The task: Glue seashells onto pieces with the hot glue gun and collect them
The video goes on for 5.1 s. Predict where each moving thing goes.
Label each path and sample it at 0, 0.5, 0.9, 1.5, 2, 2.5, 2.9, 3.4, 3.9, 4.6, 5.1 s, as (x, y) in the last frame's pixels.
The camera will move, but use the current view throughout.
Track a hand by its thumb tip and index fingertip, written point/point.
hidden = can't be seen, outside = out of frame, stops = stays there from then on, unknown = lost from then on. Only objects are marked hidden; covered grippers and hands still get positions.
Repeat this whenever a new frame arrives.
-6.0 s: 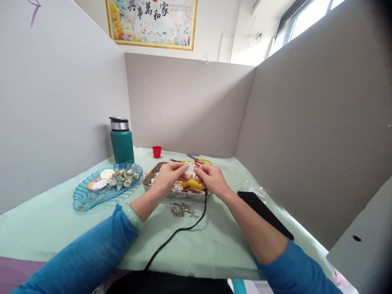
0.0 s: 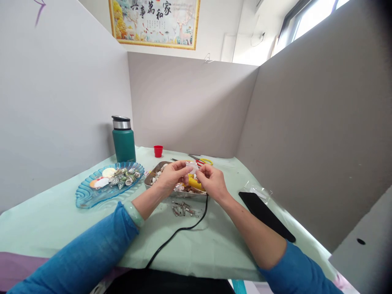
left hand: (193, 169)/(193, 166) (180, 154)/(182, 160) (192, 169)/(191, 169) (192, 169)/(190, 171) (194, 173)/(195, 170) (195, 174)/(200, 169) (197, 176)/(197, 168) (191, 172)/(187, 166) (192, 168)/(181, 157) (192, 171)/(190, 170) (190, 170)/(187, 166)

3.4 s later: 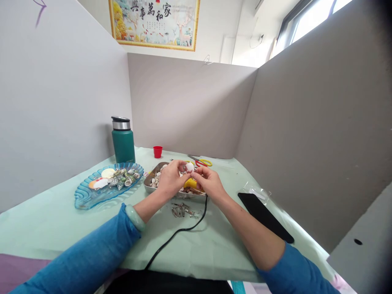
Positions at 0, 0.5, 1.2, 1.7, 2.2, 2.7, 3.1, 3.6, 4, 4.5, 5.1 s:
white seashell: (190, 167) (193, 164) (190, 173) (193, 171) (190, 171) (191, 174) (192, 174) (193, 173) (192, 174) (192, 176) (191, 179)
left hand: (190, 173)/(187, 167) (192, 169)/(181, 158) (192, 172)/(190, 171) (190, 171)/(187, 167) (191, 169)/(190, 171) (194, 171)/(193, 174) (194, 168)/(194, 173) (195, 172)/(196, 172) (195, 174)/(195, 175) (195, 171)/(194, 174) (194, 175)/(193, 178)
right hand: (191, 173)/(195, 175) (196, 169)/(199, 174) (193, 175)/(196, 179) (201, 172)/(199, 175) (194, 178)/(193, 182) (195, 173)/(198, 177) stops

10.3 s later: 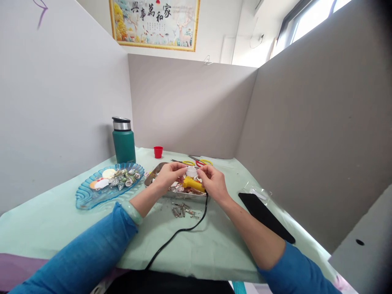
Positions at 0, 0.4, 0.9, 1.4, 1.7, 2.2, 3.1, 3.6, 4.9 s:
left hand: (191, 169)/(187, 170) (191, 170)/(189, 170) (190, 168)/(189, 170) (191, 169)/(191, 169) (192, 170)/(191, 170) (191, 172)/(189, 174) (184, 167)/(181, 176) (194, 173)/(195, 176) (188, 171)/(185, 169)
right hand: (199, 170)/(199, 174) (199, 170)/(198, 174) (198, 171)/(198, 175) (195, 173)/(196, 179) (196, 173)/(196, 179) (193, 177)/(195, 182) (200, 170)/(200, 176) (198, 171)/(199, 178) (195, 172)/(198, 180)

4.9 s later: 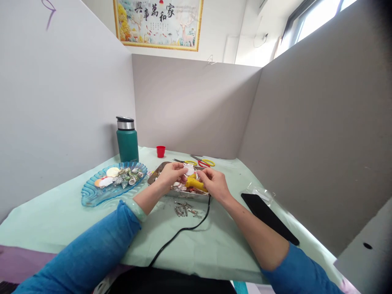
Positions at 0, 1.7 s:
left hand: (192, 170)/(188, 169) (186, 146)/(194, 148)
right hand: (199, 171)/(201, 180) (176, 154)/(177, 160)

